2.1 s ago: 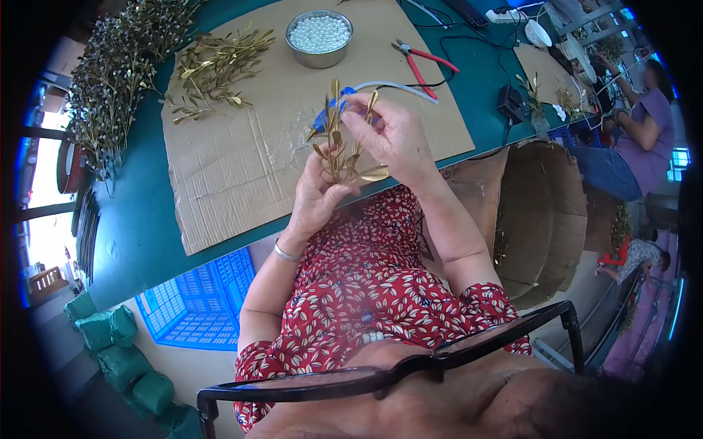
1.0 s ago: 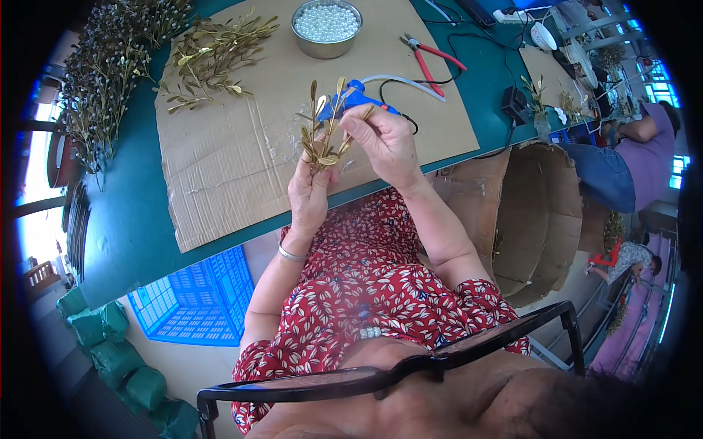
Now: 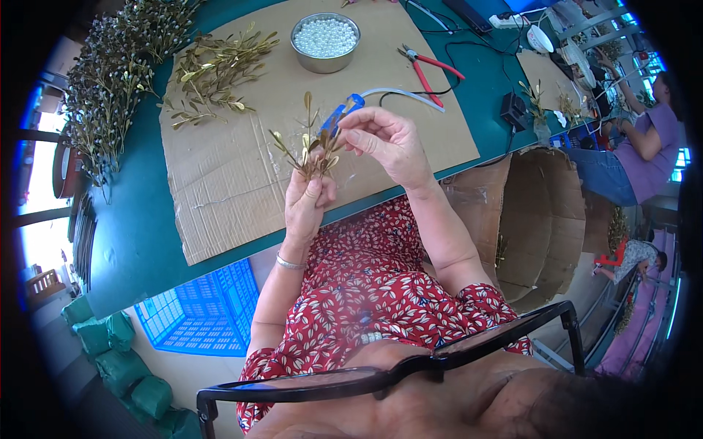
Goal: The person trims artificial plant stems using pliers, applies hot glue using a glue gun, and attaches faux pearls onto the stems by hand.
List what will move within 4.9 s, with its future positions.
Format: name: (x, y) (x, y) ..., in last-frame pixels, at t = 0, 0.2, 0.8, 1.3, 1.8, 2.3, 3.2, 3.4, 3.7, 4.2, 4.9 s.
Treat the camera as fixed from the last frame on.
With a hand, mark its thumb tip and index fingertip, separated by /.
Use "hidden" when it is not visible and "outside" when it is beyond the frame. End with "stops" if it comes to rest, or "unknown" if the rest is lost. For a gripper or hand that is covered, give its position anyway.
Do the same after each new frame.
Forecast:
gold artificial leaf sprig: (313, 148) (302, 150) (287, 155) (283, 151) (292, 154) (300, 154) (303, 161) stops
red-handled pliers: (424, 66) (424, 66) (424, 66) (424, 66) (421, 67) (463, 46) (364, 171) (361, 178) (357, 177) stops
left hand: (315, 176)/(318, 153) (302, 177)/(320, 159) (303, 183)/(315, 174) (280, 180)/(300, 159) (291, 181)/(310, 159) (299, 183)/(317, 160) (303, 193)/(318, 168) (306, 189)/(320, 164) (308, 191)/(325, 167) (307, 192)/(323, 170) (309, 186)/(324, 165)
right hand: (352, 134)/(343, 129) (346, 137)/(344, 127) (308, 163)/(305, 153) (498, 111)/(503, 108) (412, 87)/(426, 78) (466, 53)/(460, 37) (389, 199)/(375, 161) (389, 203)/(372, 166) (384, 204)/(367, 166) (388, 203)/(371, 164) (377, 205)/(366, 172)

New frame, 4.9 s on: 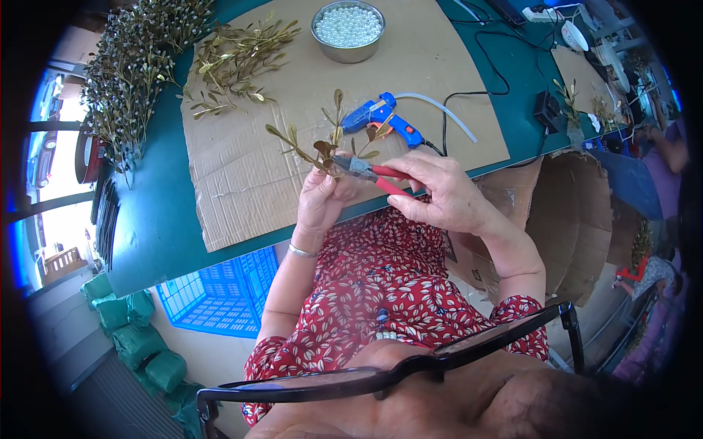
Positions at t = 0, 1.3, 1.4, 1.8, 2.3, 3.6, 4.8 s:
gold artificial leaf sprig: (327, 147) (330, 124) (322, 120) (312, 133) (310, 140) (332, 131) (330, 132)
red-handled pliers: (376, 175) (408, 179) (403, 180) (397, 175) (396, 176) (395, 161) (390, 174)
left hand: (330, 177)/(346, 154) (338, 158)/(322, 138) (332, 157)/(316, 137) (322, 166)/(304, 152) (320, 171)/(300, 160) (336, 162)/(311, 143) (330, 163)/(320, 152)
right hand: (398, 202)/(388, 167) (415, 199)/(410, 172) (406, 201)/(404, 171) (398, 196)/(396, 168) (399, 198)/(395, 170) (409, 167)/(388, 160) (390, 195)/(388, 168)

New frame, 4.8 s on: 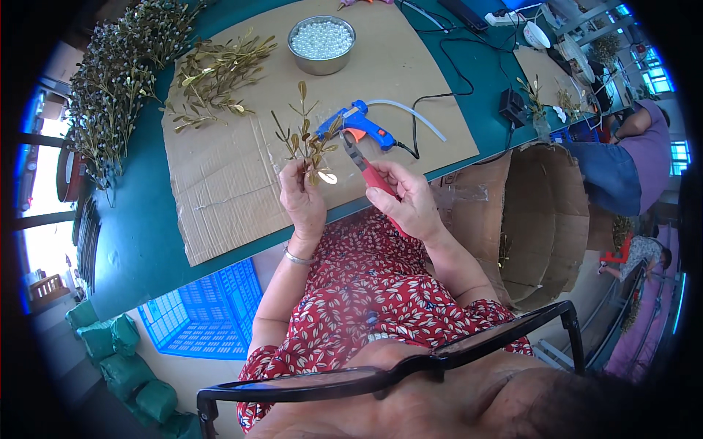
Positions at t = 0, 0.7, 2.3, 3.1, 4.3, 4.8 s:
red-handled pliers: (369, 172) (368, 175) (379, 174) (465, 99) (457, 100) (457, 100)
left hand: (310, 171)/(300, 160) (309, 173)/(302, 163) (311, 163)/(304, 152) (308, 162)/(306, 145) (316, 165)/(319, 150) (316, 164)/(315, 152)
right hand: (371, 193)/(367, 169) (368, 196)/(368, 171) (382, 193)/(378, 168) (459, 107)/(473, 99) (344, 110)/(349, 108) (295, 133)/(303, 122)

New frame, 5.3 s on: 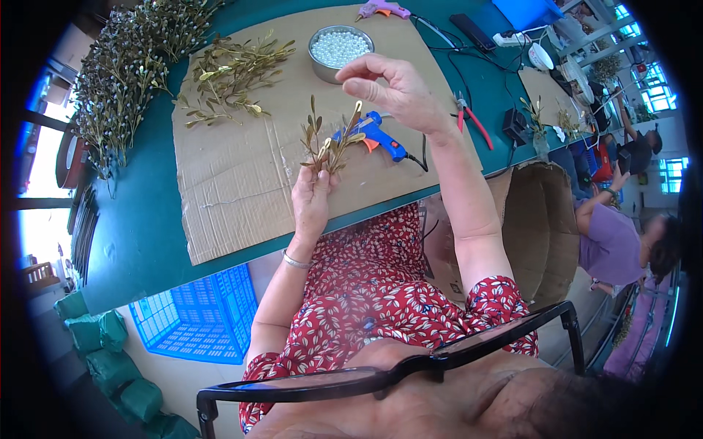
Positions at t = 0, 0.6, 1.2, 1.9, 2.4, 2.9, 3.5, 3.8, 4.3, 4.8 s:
gold artificial leaf sprig: (327, 143) (277, 143) (284, 143) (298, 141) (302, 144) (312, 146) (308, 146) (285, 142) (271, 146) (276, 141)
blue hot glue gun: (369, 131) (369, 131) (385, 120) (384, 162) (378, 161) (382, 158) (384, 137) (384, 125) (376, 122) (377, 120)
left hand: (325, 171)/(324, 156) (288, 166)/(298, 158) (287, 166)/(298, 158) (302, 169)/(307, 156) (305, 173)/(303, 155) (310, 174)/(303, 157) (308, 175)/(302, 159) (294, 170)/(295, 156) (283, 175)/(286, 164) (290, 171)/(292, 160)
right hand: (344, 93)/(342, 83) (471, 66)/(459, 80) (393, 157)/(395, 136) (384, 190)/(378, 179) (379, 184)/(379, 183) (386, 184)/(382, 177) (396, 164)/(397, 147) (400, 138)/(401, 131) (387, 112)/(396, 110) (338, 54)/(336, 48)

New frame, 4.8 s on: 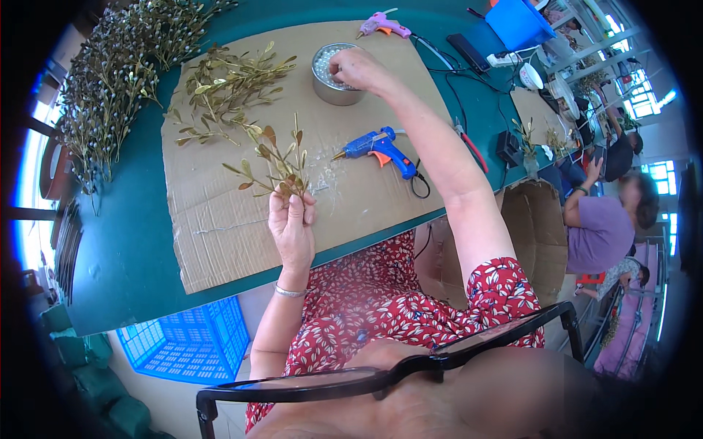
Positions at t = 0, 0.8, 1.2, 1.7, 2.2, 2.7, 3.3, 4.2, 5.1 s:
gold artificial leaf sprig: (277, 165) (282, 168) (291, 167) (308, 166) (312, 167) (303, 164) (283, 164) (306, 168) (320, 175)
blue hot glue gun: (377, 146) (377, 146) (377, 146) (377, 146) (377, 146) (377, 146) (399, 118) (380, 170) (386, 161)
white faux pearl: hidden (349, 155) (336, 179) (329, 183) (327, 184) (322, 186) (301, 188) (314, 201) (326, 206)
left hand: (291, 196)/(293, 185) (293, 196)/(293, 180) (299, 198)/(296, 181) (310, 198)/(301, 180) (314, 197)/(302, 182) (308, 195)/(306, 180) (288, 196)/(294, 179) (300, 200)/(306, 184) (310, 202)/(318, 188)
right hand: (336, 76)/(333, 70) (358, 152)/(342, 151) (342, 177)/(330, 178) (332, 184)/(326, 179) (330, 187)/(328, 179) (373, 162)/(378, 147) (401, 149)/(404, 132) (382, 198)/(381, 191) (399, 183)/(394, 174)

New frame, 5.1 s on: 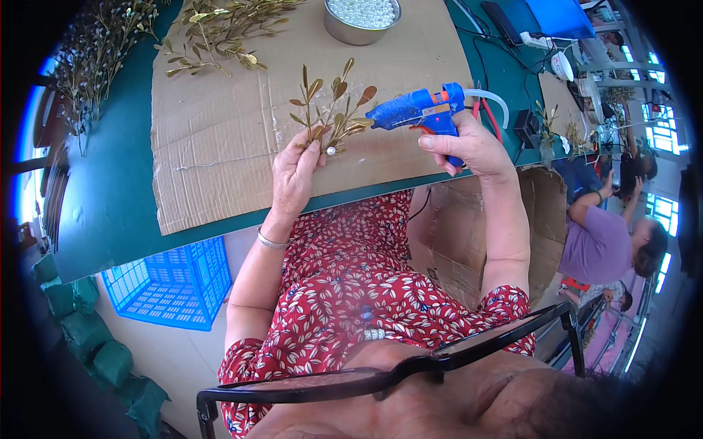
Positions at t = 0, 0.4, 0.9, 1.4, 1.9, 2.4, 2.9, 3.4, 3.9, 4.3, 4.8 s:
gold artificial leaf sprig: (330, 114) (329, 113) (329, 112) (325, 108) (278, 99) (273, 107) (284, 103) (291, 100) (310, 105) (313, 106) (307, 103)
blue hot glue gun: (421, 111) (420, 111) (422, 113) (419, 112) (419, 86) (386, 86) stops
white faux pearl: (331, 150) (330, 149) (330, 148) (326, 146) (294, 132) (288, 134) (302, 136) (307, 135) (323, 140) (325, 140) (320, 137)
white faux pearl: hidden hidden hidden hidden hidden hidden hidden (377, 67) (344, 105) (345, 103) (362, 118)
left hand: (313, 143)/(324, 129) (313, 142)/(323, 126) (313, 142)/(322, 128) (310, 140)/(319, 125) (284, 136)/(291, 118) (280, 137)/(285, 118) (291, 138)/(299, 123) (294, 138)/(299, 122) (305, 139)/(310, 121) stops
right hand: (423, 139)/(417, 128) (421, 138)/(415, 130) (423, 141)/(417, 128) (421, 142)/(414, 133) (433, 106)/(425, 92) (406, 84)/(414, 87) (359, 14)/(357, 8) (380, 71)/(372, 64) (351, 116)/(352, 97) (347, 115)/(353, 99) (361, 123)/(365, 112)

